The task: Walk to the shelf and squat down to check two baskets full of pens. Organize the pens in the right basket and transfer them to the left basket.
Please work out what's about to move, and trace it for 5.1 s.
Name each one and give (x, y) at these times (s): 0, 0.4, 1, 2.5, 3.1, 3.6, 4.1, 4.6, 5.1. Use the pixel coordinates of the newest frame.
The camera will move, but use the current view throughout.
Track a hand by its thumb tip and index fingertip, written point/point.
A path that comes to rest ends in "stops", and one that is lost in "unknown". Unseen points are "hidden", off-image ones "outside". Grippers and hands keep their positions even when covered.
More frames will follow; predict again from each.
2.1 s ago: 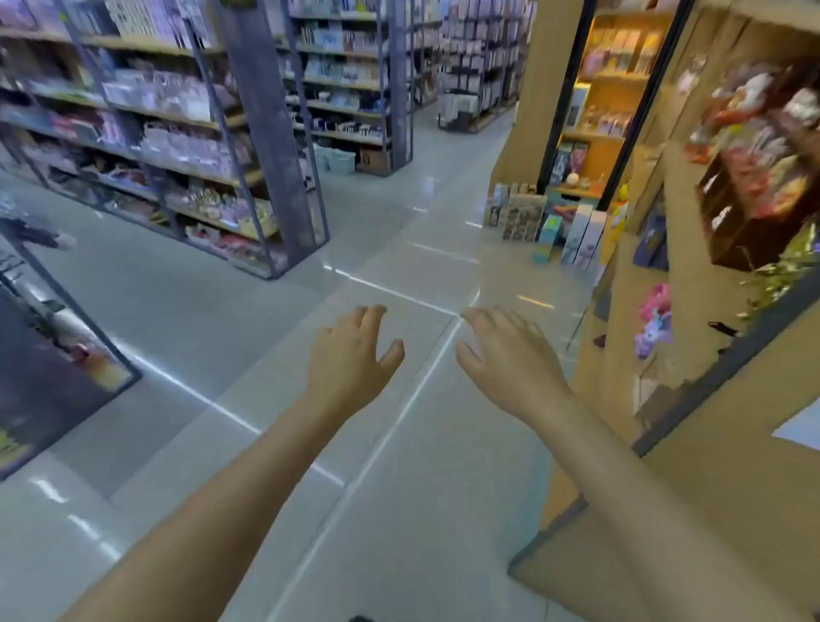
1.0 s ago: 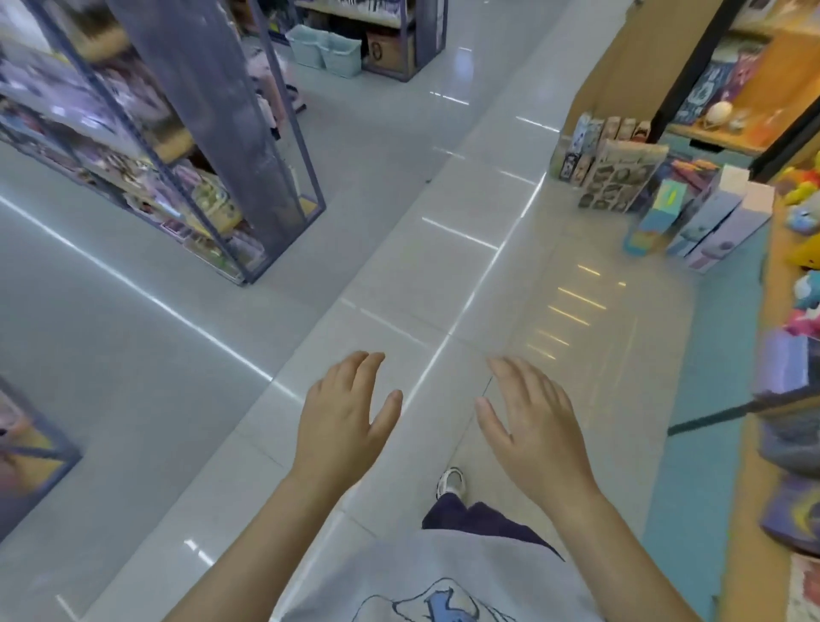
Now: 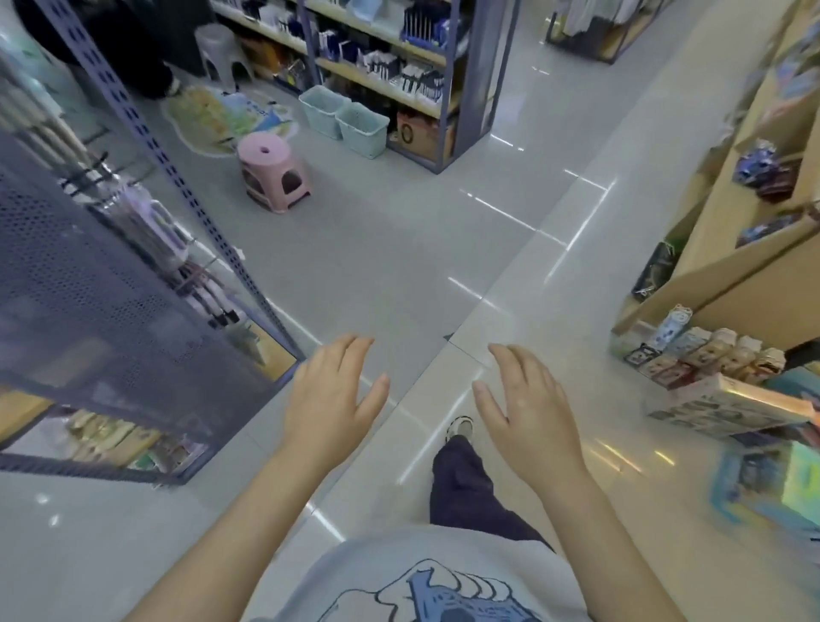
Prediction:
left hand: (380, 376)/(363, 350) (384, 158)/(367, 162) (324, 14)/(317, 23) (320, 22)/(322, 29) (327, 61)/(330, 63) (319, 78)/(321, 74) (341, 113)/(346, 105) stops
right hand: (483, 383)/(492, 353) (455, 142)/(460, 141) (366, 10)/(371, 16) (332, 29)/(340, 35) (338, 70)/(346, 73) (331, 80)/(340, 80) (348, 114)/(362, 119) (352, 123)/(364, 137) (351, 125)/(363, 140)

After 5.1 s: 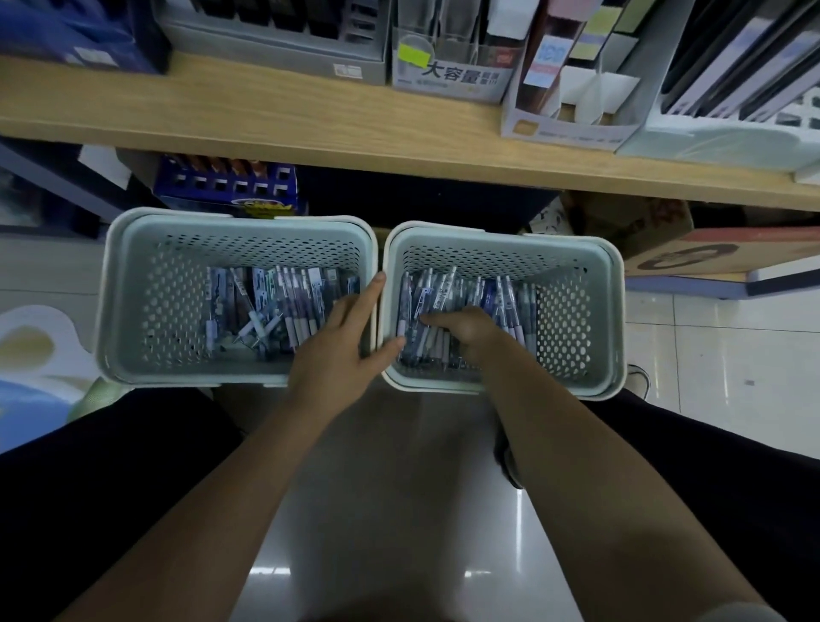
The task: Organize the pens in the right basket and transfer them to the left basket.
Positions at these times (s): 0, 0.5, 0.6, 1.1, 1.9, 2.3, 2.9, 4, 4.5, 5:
bunch of pale pens: (439, 314) (444, 315) (446, 311) (393, 295) (321, 324) (310, 305) (337, 305) hidden hidden hidden
teal refill case: hidden hidden hidden hidden (365, 309) (453, 311) hidden hidden hidden hidden
left hand: (400, 335)/(377, 271) (401, 336)/(377, 270) (402, 335)/(379, 269) (407, 332)/(394, 283) (343, 336)/(342, 309) (334, 304)/(334, 304) (353, 314)/(341, 332) (383, 324)/(360, 276) stops
right hand: (411, 314)/(451, 314) (410, 316)/(442, 314) (412, 311)/(454, 300) (345, 291)/(357, 294) (347, 310)/(345, 308) (432, 306)/(435, 309) (459, 316)/(460, 315) (393, 304)/(434, 298) (397, 301)/(431, 300) (389, 310)/(403, 308)

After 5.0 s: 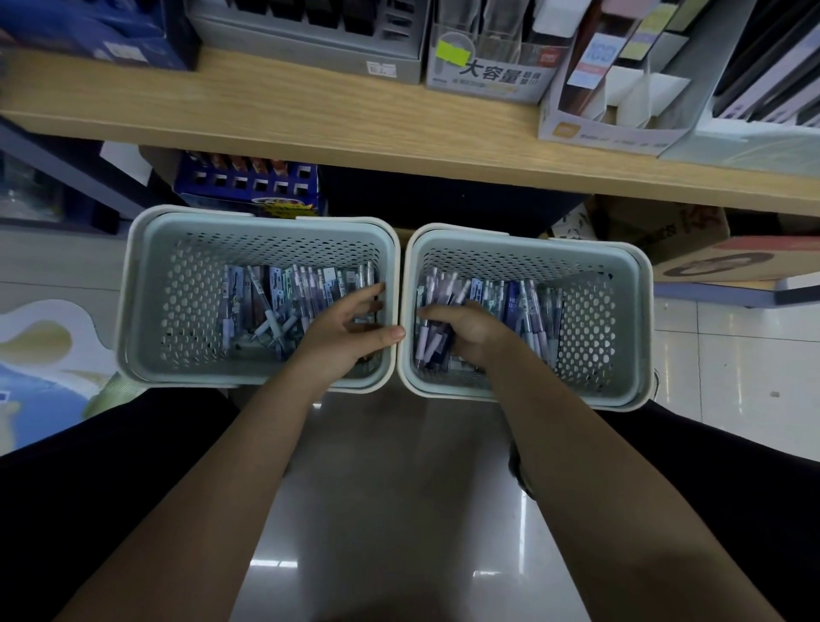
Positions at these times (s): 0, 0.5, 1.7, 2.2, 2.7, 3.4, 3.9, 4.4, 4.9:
bunch of lilac pens: (438, 317) (442, 314) (566, 327) (543, 320) (447, 297) (423, 301) (445, 307) (435, 305) (449, 302)
purple and teal refill cases: hidden hidden hidden hidden (466, 289) (446, 300) (472, 317) (500, 324) hidden
left hand: (404, 328)/(380, 278) (403, 327)/(380, 280) (497, 321)/(493, 303) (541, 314)/(533, 297) (469, 307)/(471, 284) (442, 315)/(439, 289) (461, 307)/(470, 277) (451, 319)/(455, 308) (464, 313)/(471, 302)
right hand: (408, 313)/(421, 310) (411, 305)/(426, 308) (541, 313)/(538, 312) (527, 305)/(511, 302) (474, 286)/(467, 292) (450, 288)/(474, 321) (458, 288)/(447, 286) (491, 304)/(493, 321) (508, 273)/(494, 292)

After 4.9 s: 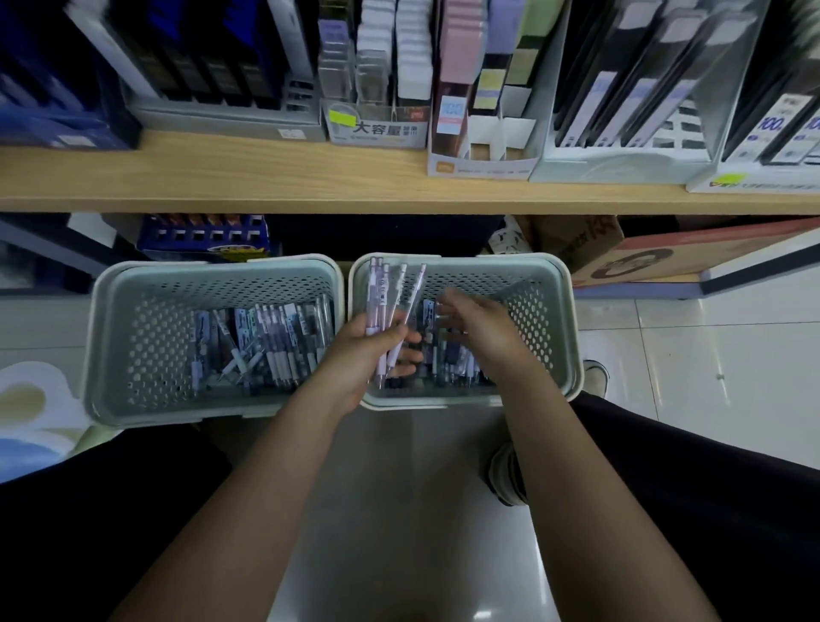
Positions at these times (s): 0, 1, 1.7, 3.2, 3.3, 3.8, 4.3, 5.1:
bunch of lilac pens: (388, 321) (292, 342) hidden hidden hidden hidden hidden hidden
bunch of blue and lilac pens: hidden hidden (480, 336) (419, 323) (409, 322) (380, 326) (330, 329) (288, 347)
left hand: (403, 329)/(408, 319) (302, 346)/(303, 348) (397, 331)/(332, 294) (397, 327)/(386, 298) (407, 333)/(399, 304) (360, 327)/(365, 315) (331, 331)/(332, 316) (282, 322)/(281, 304)
right hand: (439, 290)/(432, 308) (326, 312)/(366, 310) (453, 326)/(477, 334) (386, 309)/(393, 324) (371, 308)/(378, 323) (365, 319)/(360, 315) (336, 315)/(331, 313) (304, 301)/(294, 307)

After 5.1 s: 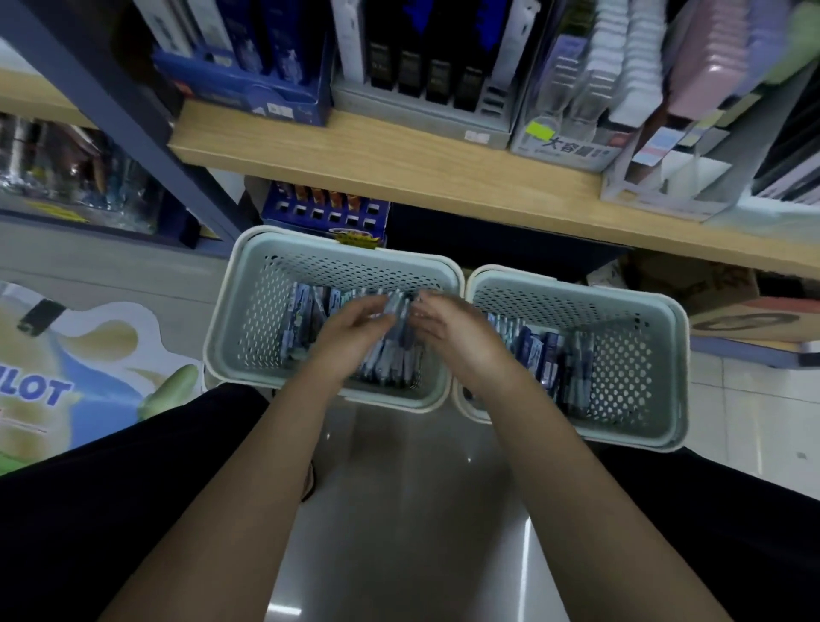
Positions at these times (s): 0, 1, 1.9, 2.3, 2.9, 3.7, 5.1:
left hand: (390, 313)/(387, 295) (465, 350)/(444, 297) stops
right hand: (421, 297)/(409, 302) (487, 338)/(519, 330) (477, 354)/(499, 357) (490, 359)/(498, 368) (485, 351)/(511, 348) (475, 346)/(477, 345) (453, 348)/(469, 344)

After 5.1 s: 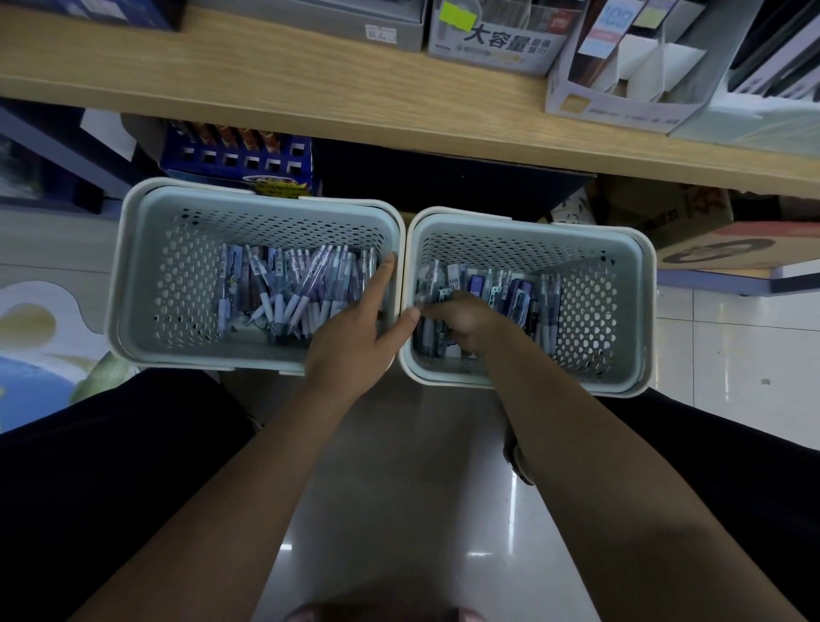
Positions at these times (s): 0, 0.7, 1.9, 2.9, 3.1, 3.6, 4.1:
small bunch of clear pens: (433, 305) (463, 289) (470, 284) (466, 273) (418, 262) (370, 278) (353, 288)
white and green refill cases: hidden hidden (486, 326) (497, 301) (468, 300) (439, 308) hidden
left hand: (413, 309)/(386, 250) (422, 287)/(396, 260) (469, 306)/(464, 281) (480, 295)/(476, 288) (425, 284)/(429, 275) (378, 294)/(376, 285) (357, 305)/(353, 298)
right hand: (407, 304)/(429, 297) (443, 264)/(432, 274) (468, 297)/(455, 289) (485, 272)/(481, 286) (458, 285)/(456, 294) (436, 303)/(433, 304) (394, 272)/(414, 261)

